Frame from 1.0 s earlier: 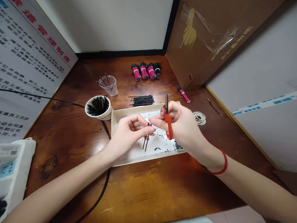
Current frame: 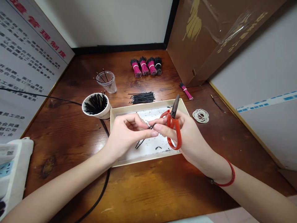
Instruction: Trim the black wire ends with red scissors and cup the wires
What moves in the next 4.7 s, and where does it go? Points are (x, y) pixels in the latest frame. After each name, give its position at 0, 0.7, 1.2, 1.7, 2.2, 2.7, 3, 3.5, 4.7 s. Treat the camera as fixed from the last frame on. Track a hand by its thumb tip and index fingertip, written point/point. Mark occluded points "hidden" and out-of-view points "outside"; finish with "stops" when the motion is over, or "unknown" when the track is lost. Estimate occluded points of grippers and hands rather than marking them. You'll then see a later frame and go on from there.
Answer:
red-handled scissors: (173, 123) (167, 130) (175, 129) (205, 127) (207, 131) (207, 129) (206, 128) (210, 115) (176, 123)
pair of short black wires: (143, 138) (145, 140) (150, 127) hidden hidden hidden hidden hidden hidden
short black wire: hidden hidden hidden hidden hidden (95, 100) (83, 100) (171, 127) (147, 121)
left hand: (164, 134)/(143, 133) (158, 135)/(147, 134) (160, 132)/(159, 130) unknown
right hand: (152, 127)/(163, 123) (148, 133)/(167, 126) (157, 129)/(174, 125) (184, 121)/(197, 120) (185, 126)/(200, 123) (187, 124)/(199, 122) (184, 125)/(197, 122) (185, 113)/(189, 114) (164, 127)/(174, 123)

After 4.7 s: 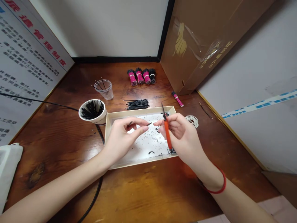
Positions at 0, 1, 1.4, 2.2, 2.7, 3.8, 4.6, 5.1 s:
red-handled scissors: (167, 128) (161, 135) stops
short black wire: (141, 126) (135, 121) stops
left hand: (149, 128)/(149, 126) (143, 122)/(144, 122) (143, 123)/(145, 123) stops
right hand: (156, 131)/(165, 127) (161, 137)/(160, 134) (162, 138)/(161, 135) stops

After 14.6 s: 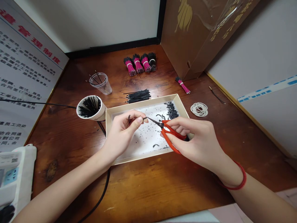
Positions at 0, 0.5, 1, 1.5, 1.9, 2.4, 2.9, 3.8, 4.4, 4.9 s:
red-handled scissors: (166, 128) (165, 128) (166, 128) (166, 128) (166, 128) (166, 128) (165, 124) (173, 120) (164, 129) (164, 129)
short black wire: (137, 118) (137, 118) (137, 118) (138, 118) (138, 118) (138, 118) (144, 123) (141, 122) (138, 119) (138, 119)
left hand: (145, 117)/(147, 121) (146, 116)/(147, 121) (145, 117)/(147, 122) (146, 117)/(147, 122) (145, 117)/(147, 122) (145, 117)/(147, 123) (150, 121)/(150, 128) (151, 124)/(150, 123) (147, 120)/(147, 118) (146, 119)/(147, 118)
right hand: (166, 131)/(166, 131) (166, 131)/(166, 132) (166, 132)/(167, 133) (165, 132)/(165, 132) (165, 132)/(166, 132) (165, 131)/(166, 132) (155, 129)/(163, 120) (156, 125)/(170, 120) (164, 129)/(164, 128) (164, 131)/(163, 128)

